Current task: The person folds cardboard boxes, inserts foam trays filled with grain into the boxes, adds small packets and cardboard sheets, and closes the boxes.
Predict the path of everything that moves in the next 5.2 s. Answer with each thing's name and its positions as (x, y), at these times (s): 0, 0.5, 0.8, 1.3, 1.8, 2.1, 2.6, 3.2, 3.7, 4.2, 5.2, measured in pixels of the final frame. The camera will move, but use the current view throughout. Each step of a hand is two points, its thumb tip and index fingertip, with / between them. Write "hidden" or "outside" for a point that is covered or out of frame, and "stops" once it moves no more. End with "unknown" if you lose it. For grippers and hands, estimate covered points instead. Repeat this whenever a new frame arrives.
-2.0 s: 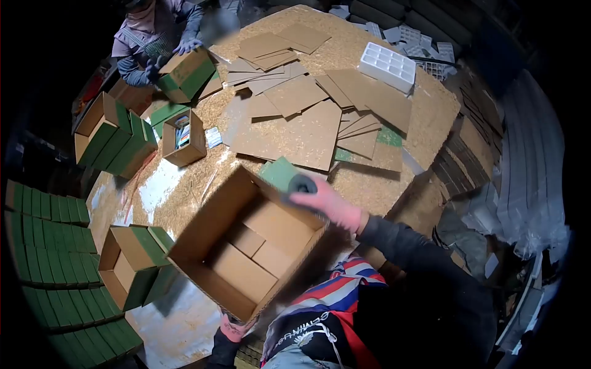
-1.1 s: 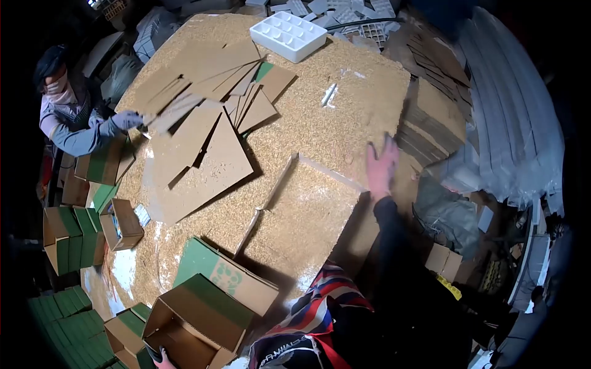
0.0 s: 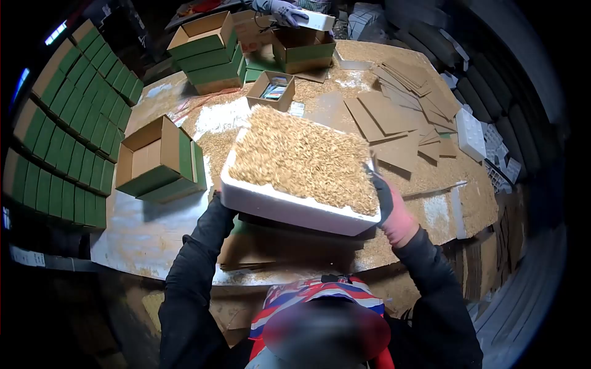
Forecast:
green and brown cardboard box: (295, 232) (317, 194) (322, 195) (329, 174) (327, 174) (327, 174) (327, 174) (327, 174) (323, 176) (175, 127) (141, 147)
green and brown cardboard box: (286, 251) (286, 251) (286, 251) (286, 251) (286, 251) (286, 251) (286, 251) (286, 251) (286, 251) (286, 251) (260, 155)
white foam tray of grain: (300, 171) (315, 199) (328, 195) (328, 195) (328, 195) (328, 195) (328, 195) hidden hidden hidden hidden
brown cardboard sheet: hidden (386, 113) (386, 113) (386, 113) (388, 111) (388, 113) (391, 71) (324, 175) (317, 181) hidden hidden
small colorful packet: hidden hidden hidden hidden hidden (277, 86) (267, 62) hidden hidden hidden hidden
left hand: (248, 164)/(257, 160) (267, 179)/(256, 155) (275, 183)/(262, 156) (280, 163)/(276, 142) (301, 111)/(298, 104) (279, 86)/(272, 81) (266, 72)/(263, 64) (269, 136)/(266, 113) (297, 185)/(280, 169) (133, 165)/(120, 165) (167, 195)/(169, 177)
right hand: (359, 187)/(353, 170) (349, 182)/(354, 163) (296, 203)/(293, 189) (312, 128)/(313, 123) (366, 115)/(376, 100) (374, 117)/(382, 105) (408, 81)/(410, 80) (341, 204)/(346, 195) (367, 190)/(372, 180) (221, 139)/(220, 119) (301, 218)/(295, 183)

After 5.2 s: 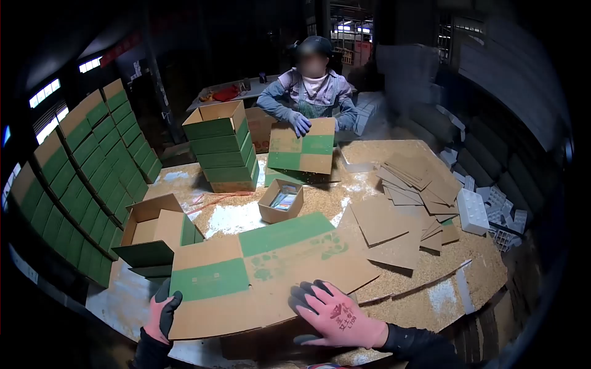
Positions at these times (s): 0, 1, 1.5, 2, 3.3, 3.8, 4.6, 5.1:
green and brown cardboard box: (268, 275) (296, 284) (291, 300) (274, 309) (313, 339) (320, 308) (326, 303) (326, 303)
white foam tray of grain: hidden (400, 272) (400, 272) (400, 272) (325, 289) (325, 310) stops
brown cardboard sheet: hidden hidden hidden hidden hidden (359, 211) (386, 194) (373, 213)
left hand: (184, 295)/(186, 278) (310, 295)/(326, 278) (253, 307)/(244, 278) (228, 294)/(220, 280) (267, 275)/(269, 266) (270, 292)/(264, 275) (264, 198)/(260, 196) (286, 206)/(283, 206)
right hand: (301, 329)/(297, 303) (335, 329)/(339, 277) (340, 278)/(343, 263) (412, 282)/(423, 287) (379, 280)/(366, 277) (360, 283)/(361, 267) (426, 205)/(427, 202) (411, 225)/(411, 222)

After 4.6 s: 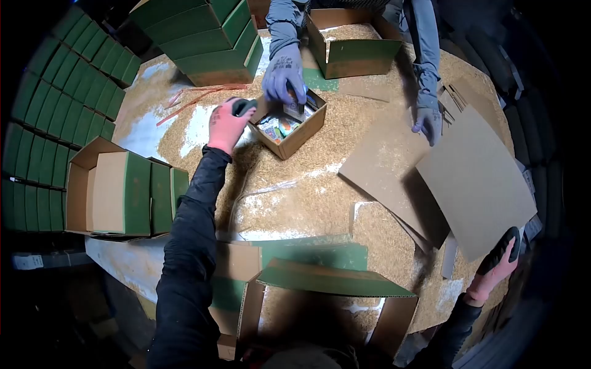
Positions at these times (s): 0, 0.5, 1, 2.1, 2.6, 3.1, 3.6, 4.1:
green and brown cardboard box: (323, 314) (323, 314) (323, 314) (323, 314) (323, 314) (320, 311) (73, 170) (81, 192)
green and brown cardboard box: (268, 268) (268, 268) (268, 268) (268, 268) (268, 268) (268, 268) (268, 268) (261, 302)
brown cardboard sheet: (476, 183) (443, 205) (446, 243) (293, 348) outside (303, 316) hidden hidden
small colorful packet: hidden hidden (276, 98) hidden (219, 295) hidden hidden hidden
left hand: (252, 110)/(245, 105) (295, 118)/(289, 115) (274, 99)/(272, 90) (176, 284)/(178, 267) (206, 281)/(219, 278) (274, 326)/(252, 289) (87, 219)/(80, 213) (199, 297)/(192, 286)
right hand: (511, 238)/(512, 227) (479, 247)/(478, 234) (472, 276)/(472, 266) outside outside (371, 325)/(385, 297) (111, 203)/(108, 181) (253, 314)/(262, 287)

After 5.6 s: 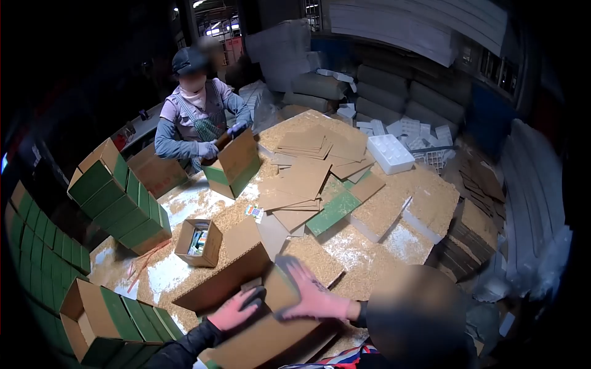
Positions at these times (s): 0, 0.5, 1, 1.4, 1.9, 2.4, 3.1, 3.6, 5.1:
green and brown cardboard box: (254, 309) (245, 314) (258, 331) (256, 331) (251, 332) (272, 349) (270, 316) (263, 301) (70, 309)
white foam tray of grain: (312, 261) (312, 261) (312, 261) (287, 240) (295, 244) (239, 299) (264, 321) (259, 300) hidden
gray-brown cardboard sheet: (274, 235) (274, 235) (274, 235) (274, 235) (274, 235) (274, 235) (274, 235) (253, 270) hidden
left hand: (252, 307)/(252, 289) (221, 367)/(209, 354) (209, 352)/(203, 347) (209, 354)/(203, 348) (209, 353)/(196, 345) (219, 320)/(213, 310) (221, 326)/(212, 317) (265, 322)/(266, 302) (87, 350)/(84, 353)
right hand: (286, 323)/(284, 270) (279, 291)/(274, 283) (325, 275)/(343, 272) (300, 242)/(317, 239) (324, 227)/(326, 224) (309, 267)/(299, 269) (307, 293)/(302, 279) (259, 251)/(265, 251) (96, 310)/(92, 287)

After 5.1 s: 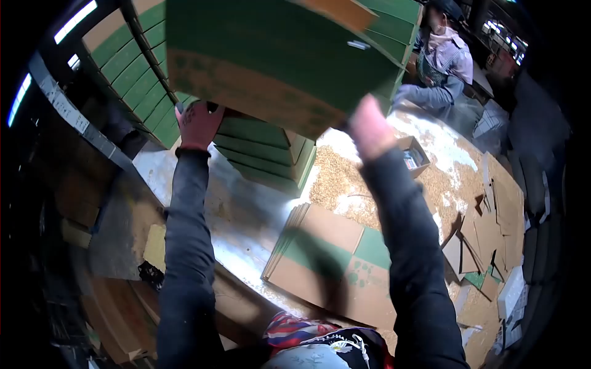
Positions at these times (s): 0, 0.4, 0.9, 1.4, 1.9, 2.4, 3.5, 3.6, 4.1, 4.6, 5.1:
green and brown cardboard box: (277, 65) (262, 69) stops
green and brown cardboard box: (337, 263) (337, 263) (454, 313) (502, 334) (508, 313) (483, 308) (517, 304) (509, 303) (463, 310) (445, 339) (472, 327)
left hand: (223, 106)/(209, 102) (246, 186)/(243, 179) (417, 297)/(422, 272) (470, 308)/(460, 299) (495, 299)/(512, 290) (515, 281)/(530, 264) (490, 298)/(511, 279) (481, 296)/(501, 277) (416, 352)/(421, 350) (381, 316)/(382, 300) (427, 306)/(433, 286)
right hand: (325, 103)/(337, 84) (339, 170)/(363, 144) (432, 314)/(447, 298) (495, 322)/(499, 316) (474, 333)/(473, 323) (481, 326)/(491, 314) (498, 311)/(516, 298) (495, 308)/(511, 293) (464, 322)/(476, 307) (441, 361)/(452, 346) (466, 319)/(466, 309)

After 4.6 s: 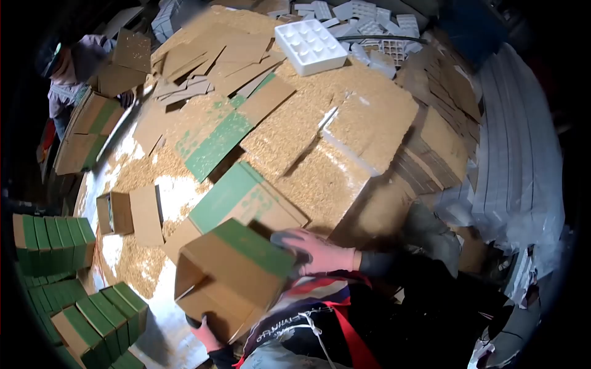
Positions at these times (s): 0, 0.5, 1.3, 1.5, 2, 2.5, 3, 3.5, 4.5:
green and brown cardboard box: (233, 279) (210, 260) (228, 249) (223, 248) (226, 238) (235, 226) (217, 234) (217, 234) (239, 211)
white foam tray of grain: (369, 125) (369, 125) (366, 147) (296, 160) (234, 214) (241, 221) (241, 221) (241, 221) hidden
brown cardboard sheet: (146, 215) (146, 215) (146, 215) (146, 215) (146, 215) (146, 215) (146, 215) (128, 162) (241, 214)
left hand: (204, 314)/(192, 307) (180, 297)/(161, 288) (197, 278)/(183, 267) (185, 259)/(176, 250) (184, 240)/(178, 234) (193, 252)/(177, 241) (107, 222)/(101, 227) (103, 225)/(101, 235) (199, 251)/(194, 243)
right hand: (293, 263)/(278, 239) (239, 213)/(234, 200) (400, 154)/(394, 150) (365, 167)/(353, 154) (250, 200)/(242, 182) (250, 239)/(248, 228) (145, 204)/(153, 209) (126, 153)/(136, 154) (285, 186)/(281, 175)

